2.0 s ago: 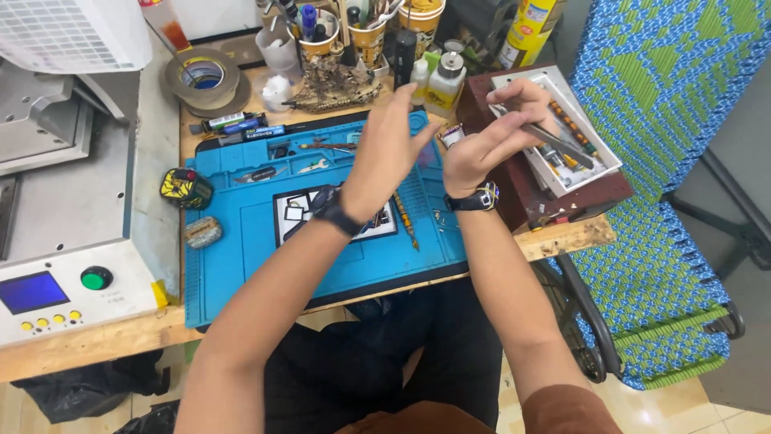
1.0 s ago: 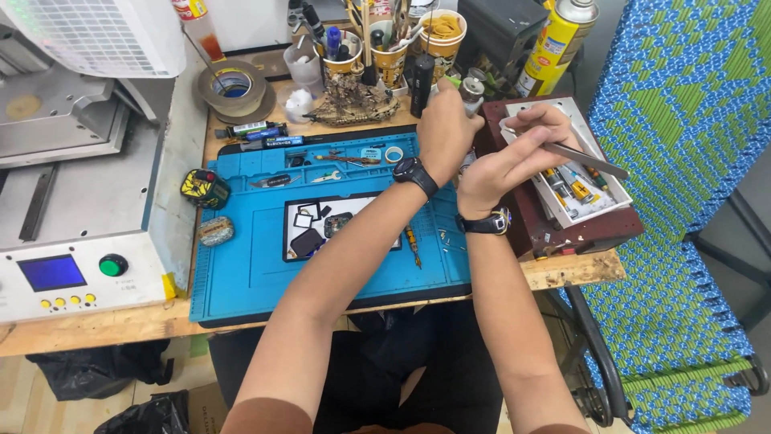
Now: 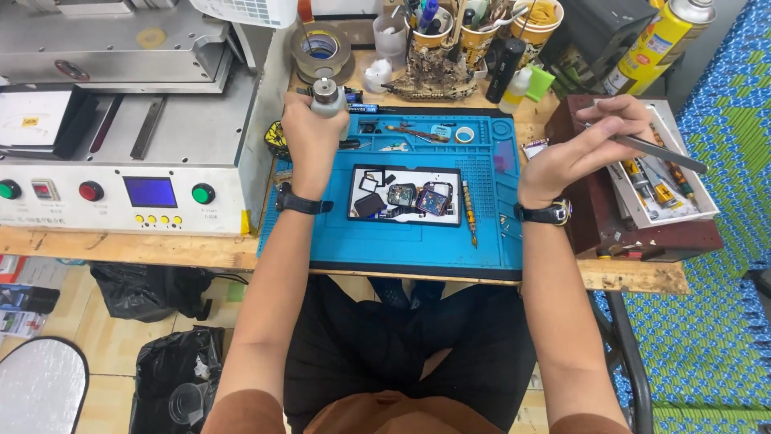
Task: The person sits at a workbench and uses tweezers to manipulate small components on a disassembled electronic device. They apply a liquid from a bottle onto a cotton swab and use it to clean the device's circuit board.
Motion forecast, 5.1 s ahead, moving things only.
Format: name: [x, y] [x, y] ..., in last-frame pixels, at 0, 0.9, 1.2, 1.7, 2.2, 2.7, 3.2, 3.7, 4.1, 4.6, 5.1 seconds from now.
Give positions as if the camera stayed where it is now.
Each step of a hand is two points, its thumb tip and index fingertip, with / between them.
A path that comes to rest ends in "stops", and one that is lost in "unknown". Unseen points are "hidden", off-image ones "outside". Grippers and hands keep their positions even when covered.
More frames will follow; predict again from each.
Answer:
metal tweezers: [651, 149] [641, 133] [644, 124] [655, 122] [487, 114] [422, 121] [434, 120] [426, 120] [418, 124] stops
white cotton wad: [377, 72] [377, 72] [385, 82] [400, 101] [420, 126] [410, 132] [420, 133] [417, 133] [414, 141] [415, 148] [413, 149]
left hand: [345, 113]/[317, 105] [383, 99]/[376, 106] [374, 44]/[381, 54] [370, 50]/[381, 56] [409, 126]/[407, 127] [393, 129]/[394, 122] [403, 123]/[398, 117] [403, 136]/[403, 125] [403, 137]/[409, 129] [403, 138]/[408, 136] [402, 137]/[408, 140]
right hand: [621, 121]/[618, 112] [603, 109]/[595, 109] [609, 105]/[601, 101] [617, 103]/[610, 99] [466, 113]/[476, 127] [409, 139]/[407, 130] [423, 129]/[424, 135] [412, 130]/[413, 132] [410, 133]/[407, 136] [405, 138]/[406, 143] [408, 134]/[408, 143]

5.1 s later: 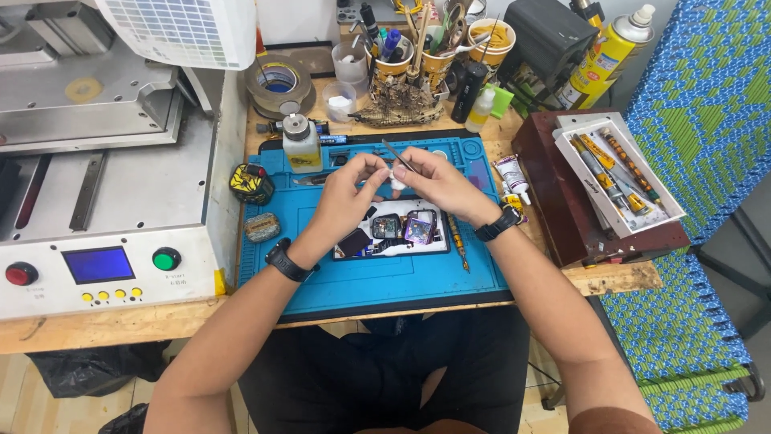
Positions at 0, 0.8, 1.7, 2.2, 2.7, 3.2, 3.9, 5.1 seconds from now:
metal tweezers: [398, 157] [410, 161] [456, 135] [444, 141] [435, 146] [448, 138] [492, 124] [449, 140]
left hand: [385, 170]/[390, 172] [372, 162]/[367, 161] [379, 167]/[374, 173] [384, 174]/[383, 169] [376, 167]/[380, 162] [380, 174]/[373, 172] stops
right hand: [391, 168]/[391, 176] [406, 168]/[409, 162] [454, 118]/[420, 136] [443, 122]/[413, 149] [417, 139]/[408, 149] [431, 129]/[422, 139] [472, 107]/[465, 116] [423, 135]/[423, 140]

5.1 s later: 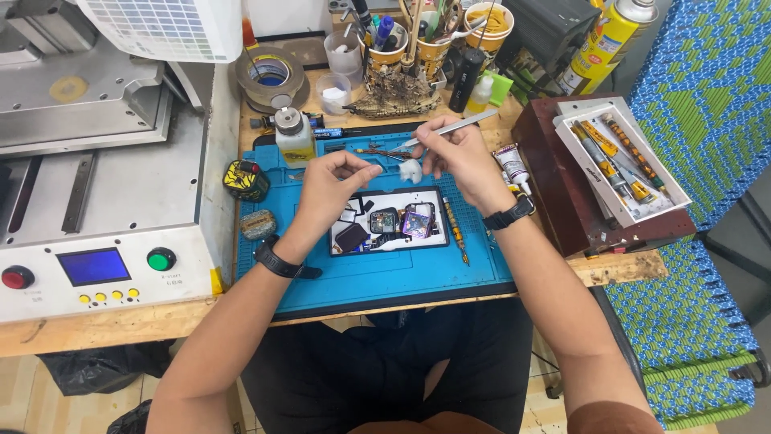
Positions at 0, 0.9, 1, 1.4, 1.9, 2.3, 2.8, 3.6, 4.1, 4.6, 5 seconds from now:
metal tweezers: [446, 130] [426, 147] [427, 148] [426, 149] [447, 133] [433, 134] [324, 115] [316, 132] [383, 122] [461, 180] [445, 196]
open smartwatch body with circuit board: [384, 221] [384, 221] [384, 221] [384, 221] [384, 221] [379, 224] [380, 216] [381, 214] [376, 197] [378, 175] [383, 179]
left hand: [378, 168]/[373, 166] [378, 171]/[365, 168] [378, 171]/[364, 170] [380, 175]/[363, 174] [377, 178]/[362, 202] [375, 244]/[381, 209] [378, 236]/[383, 209] [377, 233]/[382, 208] [376, 212]/[380, 181] [381, 190]/[379, 156] [388, 197]/[386, 164]
right hand: [419, 126]/[419, 132] [404, 152]/[400, 150] [403, 153]/[399, 151] [400, 156]/[396, 155] [421, 132]/[413, 134] [407, 127]/[403, 128] [295, 120]/[285, 118] [291, 134]/[283, 131] [355, 126]/[345, 119] [431, 174]/[423, 165] [416, 189]/[407, 182]

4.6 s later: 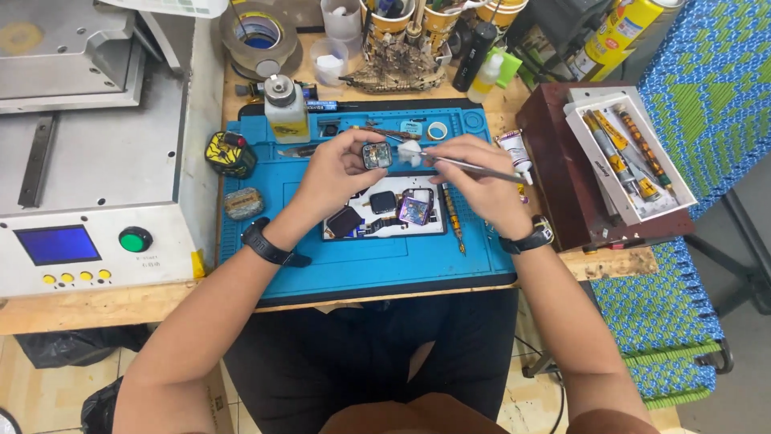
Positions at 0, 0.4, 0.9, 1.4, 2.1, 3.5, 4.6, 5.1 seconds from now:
metal tweezers: [470, 168] [452, 184] [450, 182] [450, 180] [448, 185] stops
left hand: [380, 172]/[380, 135] [389, 180]/[388, 145] stops
right hand: [437, 159]/[429, 149] [421, 174]/[412, 166] [417, 174]/[409, 168] [417, 173]/[409, 167] [416, 177]/[408, 171] [414, 180]/[407, 176] [417, 180]/[411, 171] [419, 177]/[411, 169]

